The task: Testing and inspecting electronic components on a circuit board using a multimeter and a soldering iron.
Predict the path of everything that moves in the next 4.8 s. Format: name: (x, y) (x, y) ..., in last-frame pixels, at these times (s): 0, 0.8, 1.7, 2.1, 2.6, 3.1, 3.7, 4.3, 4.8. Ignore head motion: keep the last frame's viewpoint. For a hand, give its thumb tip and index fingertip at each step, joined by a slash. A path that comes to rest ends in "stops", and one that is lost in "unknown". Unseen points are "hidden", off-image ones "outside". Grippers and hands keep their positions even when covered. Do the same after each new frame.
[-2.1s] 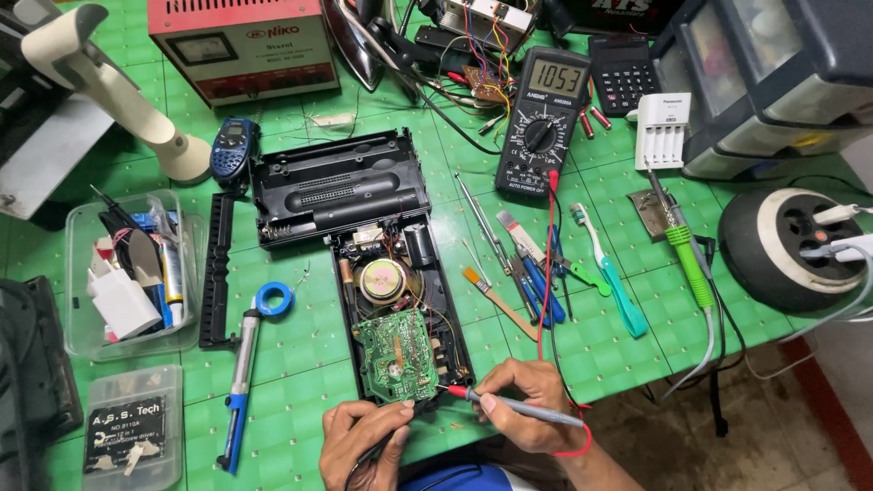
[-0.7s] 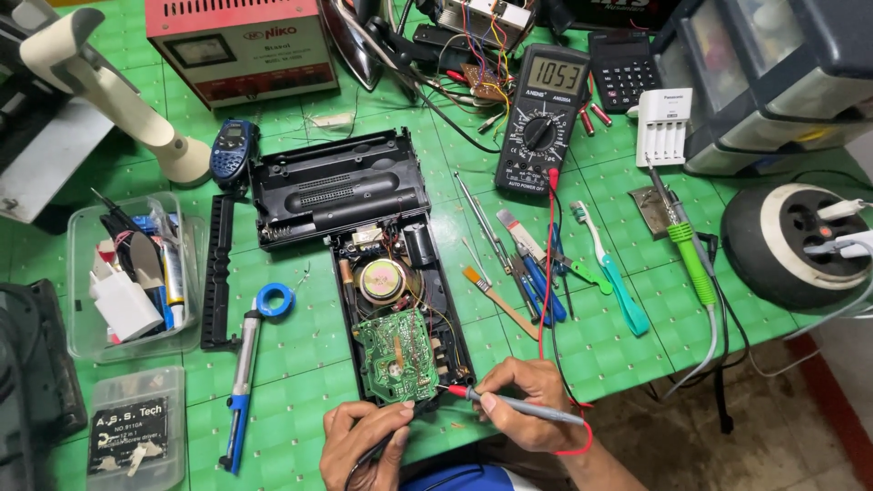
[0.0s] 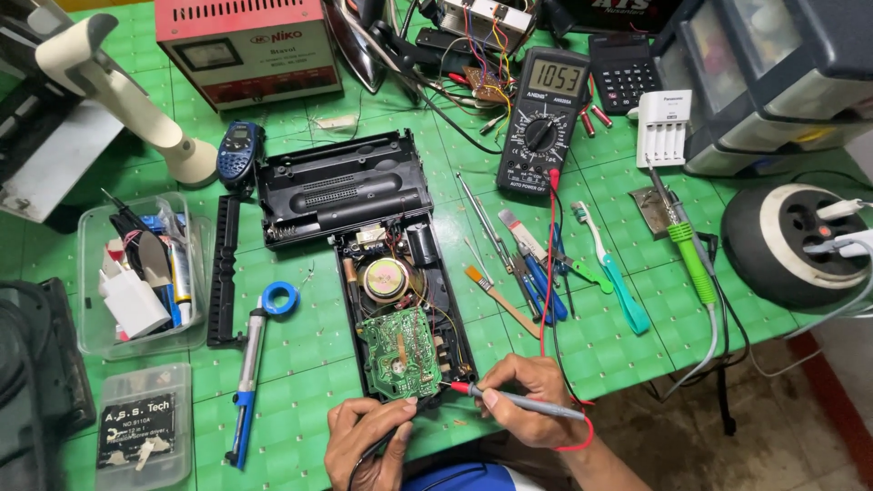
black multimeter probe: (382, 441) (383, 439) (384, 442) (381, 447) (359, 450) (365, 448) (364, 448) (373, 441) (353, 449)
left hand: (410, 421)/(412, 407) (410, 421)/(412, 408) (410, 423)/(412, 407) (410, 421)/(414, 412) (386, 430)/(393, 417) (389, 431)/(396, 418) (390, 427)/(398, 416) (396, 425)/(402, 415) (377, 431)/(385, 420)

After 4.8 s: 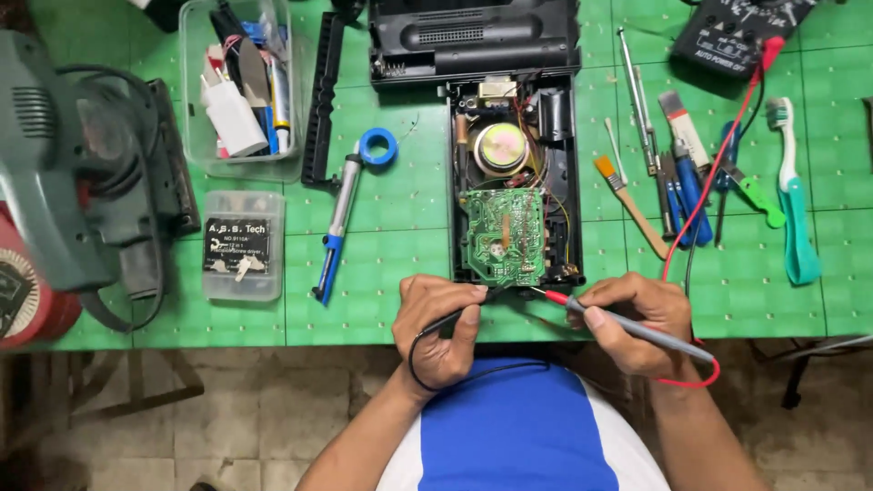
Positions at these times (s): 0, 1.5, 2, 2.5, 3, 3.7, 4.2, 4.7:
red and grey multimeter probe: (628, 325) (643, 325) (669, 280) (653, 280) stops
black multimeter probe: (447, 318) (462, 319) (466, 315) (467, 306) (475, 311) (477, 310) (467, 299) (477, 281)
left hand: (476, 308)/(485, 299) (492, 307)/(501, 289) (496, 298)/(505, 283) (495, 288)/(504, 276) (510, 293)/(517, 284) (513, 290)/(519, 280) (498, 282)/(505, 270) (507, 267)/(513, 258)
right hand: (583, 311)/(584, 306) (598, 311)/(597, 307) (628, 268)/(630, 264) (612, 271)/(613, 266) stops

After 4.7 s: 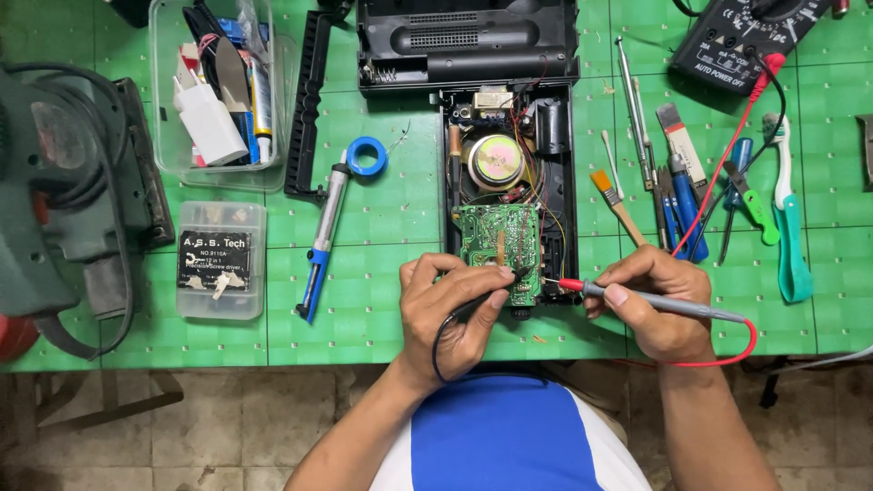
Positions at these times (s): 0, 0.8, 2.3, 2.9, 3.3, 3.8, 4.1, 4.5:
red and grey multimeter probe: (649, 300) (648, 300) (661, 251) (648, 261) (652, 267) (648, 274) (662, 299) (655, 359)
black multimeter probe: (472, 304) (474, 302) (445, 281) (412, 300) (407, 301) (418, 299) (428, 312) (578, 383)
left hand: (504, 290)/(511, 280) (506, 287)/(512, 283) (460, 275)/(462, 261) (418, 295)/(426, 282) (411, 297)/(425, 287) (423, 295)/(431, 281) (442, 312)/(446, 296) (564, 430)/(603, 399)
right hand: (608, 288)/(610, 285) (610, 288)/(611, 283) (617, 236)/(618, 232) (610, 246)/(611, 238) (611, 252)/(611, 243) (606, 254)/(611, 245) (620, 273)/(639, 260) (648, 404)/(635, 369)

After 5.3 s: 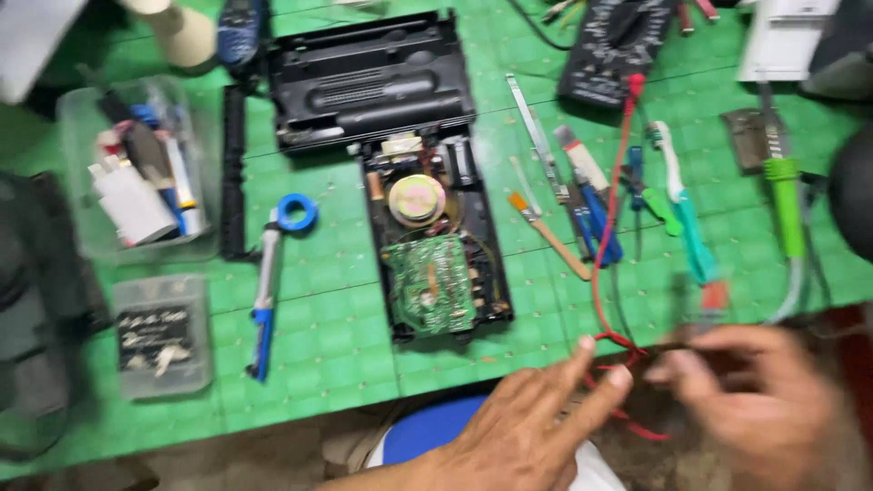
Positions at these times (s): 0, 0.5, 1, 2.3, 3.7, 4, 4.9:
red and grey multimeter probe: (707, 314) (625, 286) (522, 251) (627, 258) stops
black multimeter probe: (681, 334) (622, 290) (559, 243) (516, 244) (516, 244) (516, 244) hidden
green-handled soldering iron: (783, 184) (783, 184) (783, 184) (783, 184) (789, 187) (795, 202) (719, 268)
small green-handled blade: (657, 203) (657, 203) (657, 203) (657, 203) hidden hidden (596, 223)
left hand: (558, 442)/(613, 381) (448, 426)/(464, 403) (378, 383)/(385, 367) (381, 358)/(387, 346) (666, 226)/(677, 236) (637, 212)/(649, 212) (564, 270)/(574, 263)
right hand: (675, 354)/(698, 335) (715, 329)/(718, 301) (562, 270)/(559, 257) (784, 210)/(827, 196) (770, 211)/(800, 208) (776, 229)/(798, 220) (727, 296)/(734, 275)

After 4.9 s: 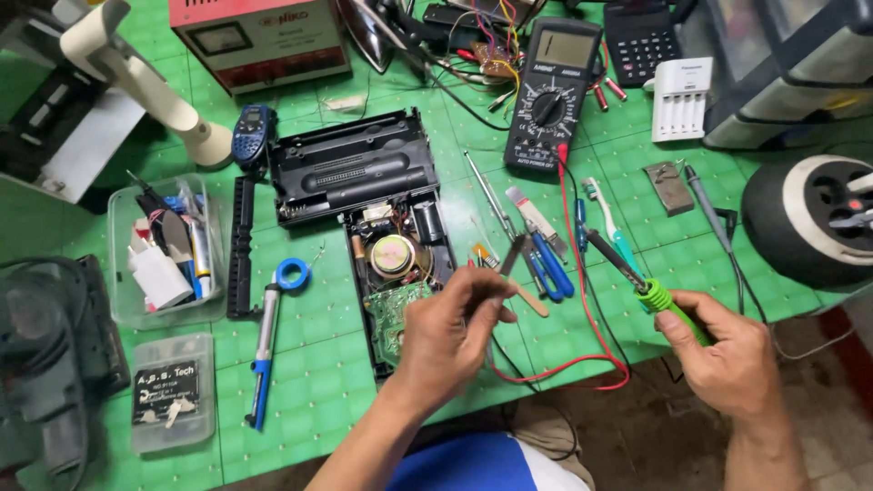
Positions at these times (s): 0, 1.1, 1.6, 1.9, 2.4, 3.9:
green-handled soldering iron: (655, 296) (663, 324) (663, 325) (662, 325) (662, 331) (705, 336)
small green-handled blade: (510, 259) (559, 240) (566, 245) (583, 257) (560, 243) (544, 289)
left hand: (499, 299)/(504, 292) (550, 266)/(546, 258) (555, 272)/(553, 262) (568, 283)/(566, 271) (548, 268)/(547, 260) (560, 279)/(557, 274)
right hand: (664, 319)/(670, 301) (684, 340)/(670, 365) (684, 342)/(671, 368) (670, 351)/(677, 338) (670, 358)/(682, 347) (718, 358)/(702, 348)

